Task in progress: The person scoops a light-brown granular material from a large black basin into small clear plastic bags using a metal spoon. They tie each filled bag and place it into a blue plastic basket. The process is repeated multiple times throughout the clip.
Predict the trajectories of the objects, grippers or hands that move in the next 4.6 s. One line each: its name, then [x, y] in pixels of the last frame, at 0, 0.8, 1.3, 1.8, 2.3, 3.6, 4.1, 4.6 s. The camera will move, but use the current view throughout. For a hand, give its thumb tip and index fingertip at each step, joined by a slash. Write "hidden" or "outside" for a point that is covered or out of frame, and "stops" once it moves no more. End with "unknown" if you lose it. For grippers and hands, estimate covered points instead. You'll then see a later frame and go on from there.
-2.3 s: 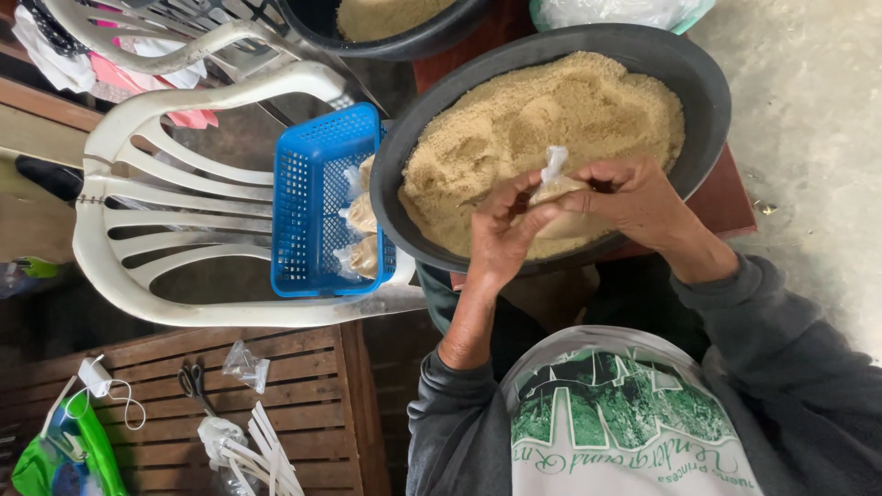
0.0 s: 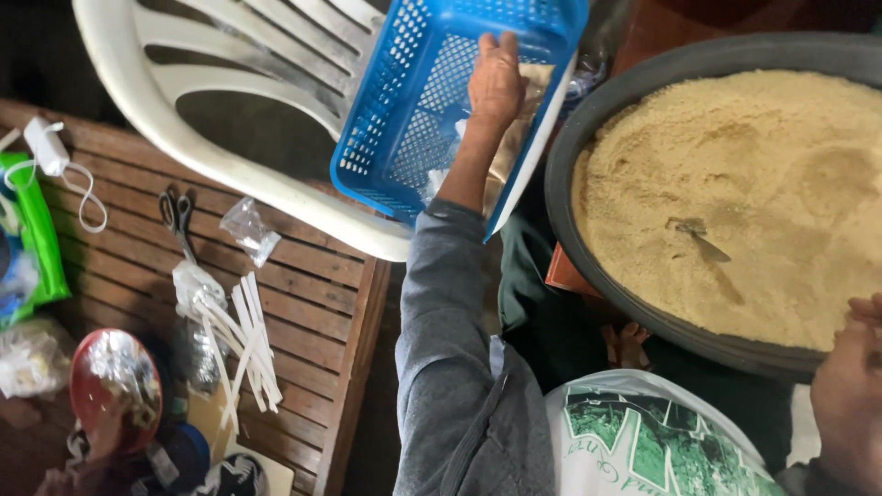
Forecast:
left hand: [527, 80]/[511, 48] [563, 115]/[559, 90] [854, 411]/outside [867, 399]/[878, 392] outside outside [877, 375]/outside outside
right hand: [863, 319]/[857, 306] [867, 336]/outside [862, 376]/outside outside outside unknown

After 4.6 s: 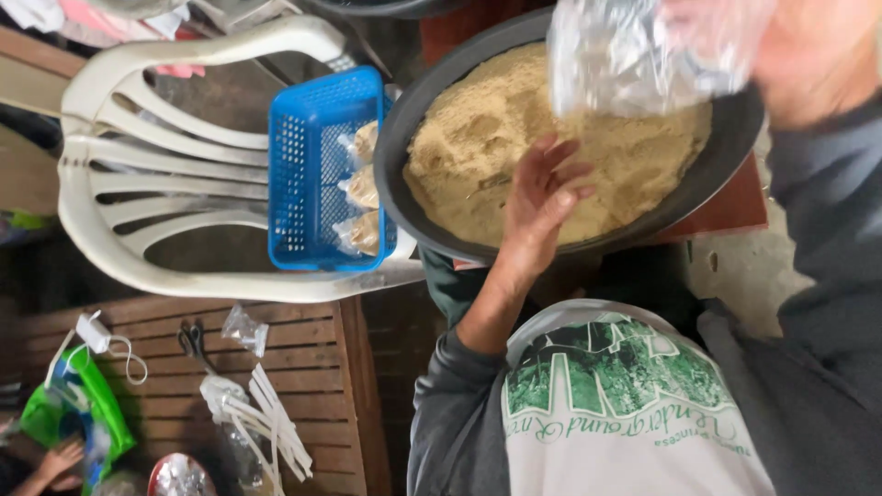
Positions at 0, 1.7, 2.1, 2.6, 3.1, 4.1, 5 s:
clear plastic bag with rolled rim: [648, 52] [601, 212] [580, 187] [586, 166] [590, 171] [604, 161] [623, 155]
left hand: [574, 192]/[552, 136] [560, 202]/[536, 173] [516, 184]/[541, 152] [597, 189]/[566, 139] [573, 185]/[559, 146] [611, 186]/[615, 182] [634, 234]/[705, 203]

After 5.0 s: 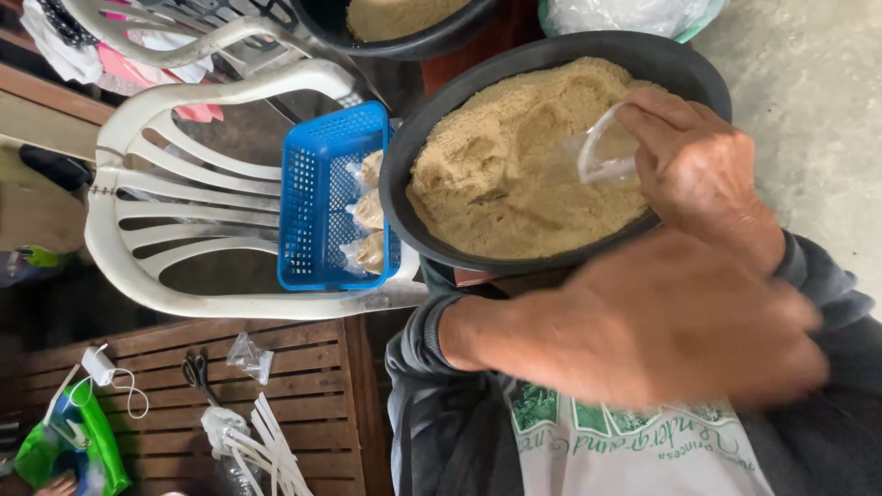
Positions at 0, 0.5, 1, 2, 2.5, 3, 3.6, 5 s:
clear plastic bag with rolled rim: [595, 149] [611, 133] [630, 146] hidden hidden [628, 135] [586, 162] hidden
metal spoon: [488, 197] [488, 197] [488, 197] [539, 149] [556, 178] [519, 186] [506, 155] [539, 180]
left hand: [606, 208]/[658, 169] [632, 234]/[671, 219] [431, 215]/[403, 187] [497, 162]/[511, 156] [525, 177]/[541, 176] [471, 178]/[488, 180] [453, 144]/[473, 146] [498, 185]/[512, 179]
right hand: [657, 140]/[619, 110] [686, 119]/[642, 93] [707, 155]/[695, 129] unknown

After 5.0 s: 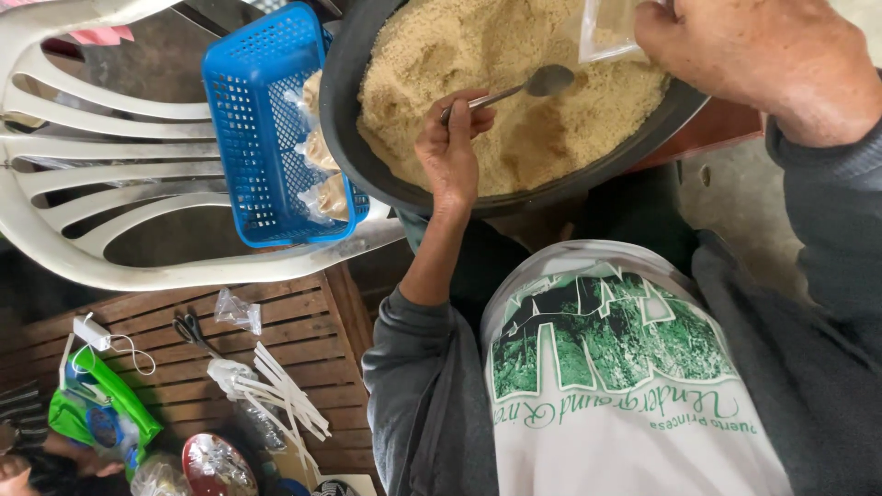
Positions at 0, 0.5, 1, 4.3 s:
metal spoon: [510, 92] [531, 130] [502, 132] [501, 140]
left hand: [459, 104]/[476, 94] [499, 124]/[512, 122] [450, 122]/[466, 124] [471, 148]/[471, 141]

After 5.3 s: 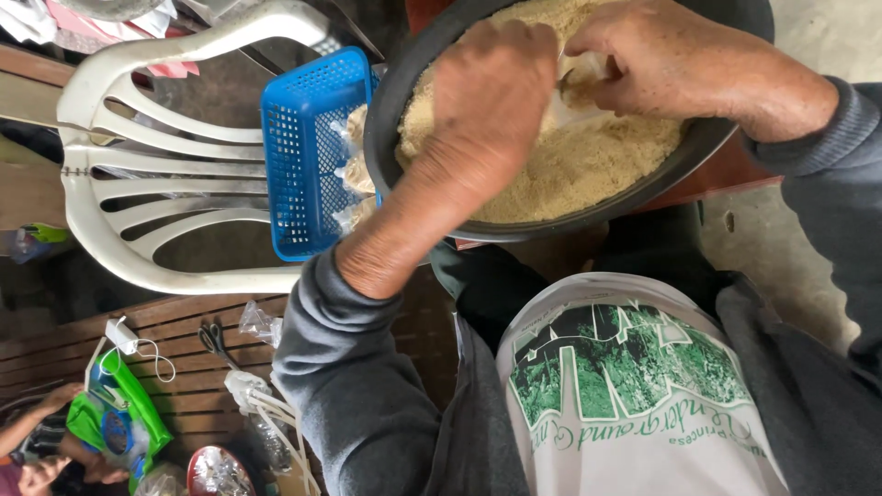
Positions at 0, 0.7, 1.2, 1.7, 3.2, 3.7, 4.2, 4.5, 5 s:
clear plastic bag with rolled rim: [579, 94] [609, 82] hidden hidden [594, 97] [554, 120] [548, 111] [528, 115] [552, 106]
metal spoon: [564, 80] [489, 117] [546, 179] [516, 184] [479, 170] hidden hidden hidden hidden
left hand: [517, 53]/[517, 71] [446, 130]/[436, 131] [515, 180]/[516, 183] [495, 190]/[488, 180] [457, 182]/[456, 193] [515, 115]/[534, 125] [516, 104]/[510, 112] [495, 107]/[490, 112] [524, 120]/[512, 119]
right hand: [591, 93]/[570, 73] [661, 90]/[634, 61] unknown

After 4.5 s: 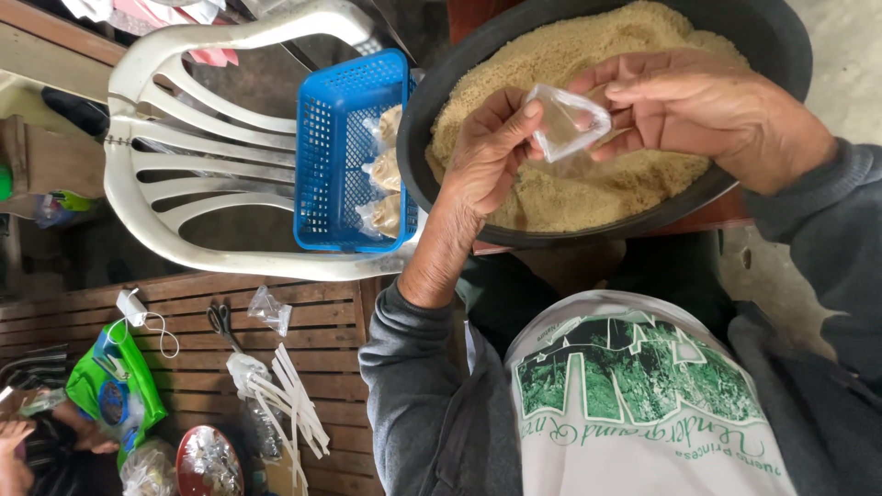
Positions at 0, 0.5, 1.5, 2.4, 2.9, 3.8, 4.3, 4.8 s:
clear plastic bag with rolled rim: [568, 123] [592, 116] [560, 139] [572, 215] [582, 156] [581, 147] [577, 157] [573, 152]
left hand: [538, 111]/[531, 117] [565, 126]/[553, 124] [540, 153]/[499, 106] [566, 202]/[587, 193] [502, 120]/[500, 85] [491, 133]/[470, 68] [510, 116]/[501, 105] [516, 141]/[503, 132]
right hand: [602, 97]/[572, 95] [639, 63]/[612, 42] [556, 150]/[541, 157] [582, 211]/[581, 229] [603, 178]/[603, 209] [602, 163]/[610, 194] [602, 172]/[627, 205] [602, 170]/[614, 209]

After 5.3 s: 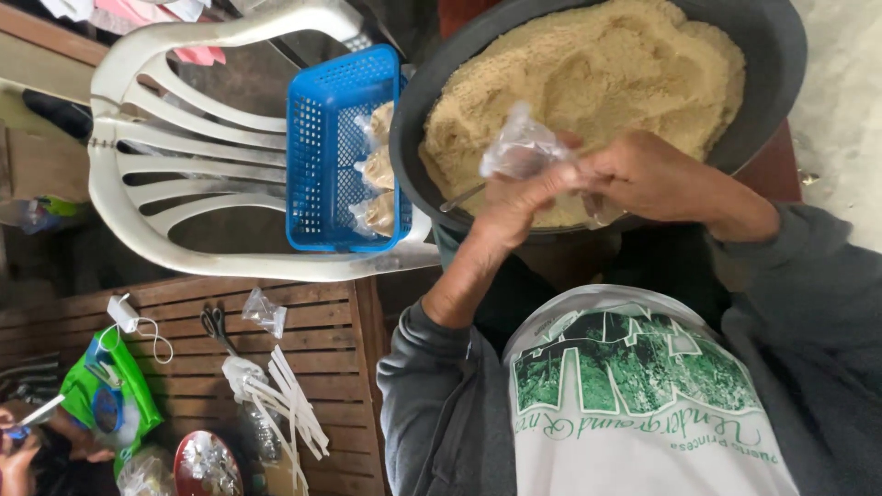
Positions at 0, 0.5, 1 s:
clear plastic bag with rolled rim: [549, 163] [560, 131] [579, 143]
left hand: [568, 170]/[563, 146] [466, 134]/[480, 108] [462, 134]/[469, 137]
right hand: [572, 181]/[595, 213] [596, 168]/[615, 206] [624, 179]/[636, 199]

